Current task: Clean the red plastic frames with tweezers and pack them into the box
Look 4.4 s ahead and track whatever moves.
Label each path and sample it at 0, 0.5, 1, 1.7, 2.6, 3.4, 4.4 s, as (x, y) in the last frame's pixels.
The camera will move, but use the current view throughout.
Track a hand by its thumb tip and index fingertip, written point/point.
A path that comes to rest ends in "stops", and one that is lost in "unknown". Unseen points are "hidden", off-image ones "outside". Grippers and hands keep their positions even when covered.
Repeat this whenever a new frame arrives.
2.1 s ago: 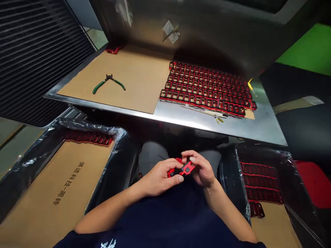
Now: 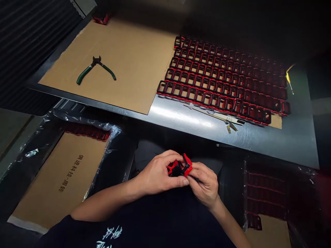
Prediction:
red and black plastic frame: (180, 167) (180, 167) (180, 168) (181, 170) (183, 169) (181, 174) (181, 174)
small metal tweezers: (230, 125) (230, 125) (230, 125) (230, 125) (230, 125) (230, 125) (197, 185)
left hand: (188, 182)/(187, 163) (180, 176)/(185, 162) (177, 173)/(183, 161) (179, 177)/(186, 152) (183, 181)/(186, 158) (178, 183)/(189, 159) (181, 186)/(191, 159)
right hand: (186, 174)/(180, 173) (189, 168)/(185, 164) (189, 169)/(186, 167) (191, 177)/(180, 165) (179, 178)/(185, 176) (184, 175)/(183, 175) (201, 191)/(199, 189)

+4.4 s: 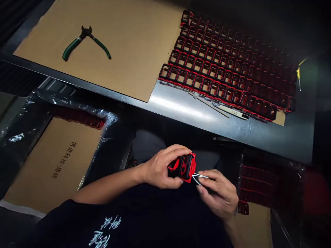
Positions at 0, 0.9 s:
right hand: (202, 183)/(201, 182) (193, 186)/(190, 185)

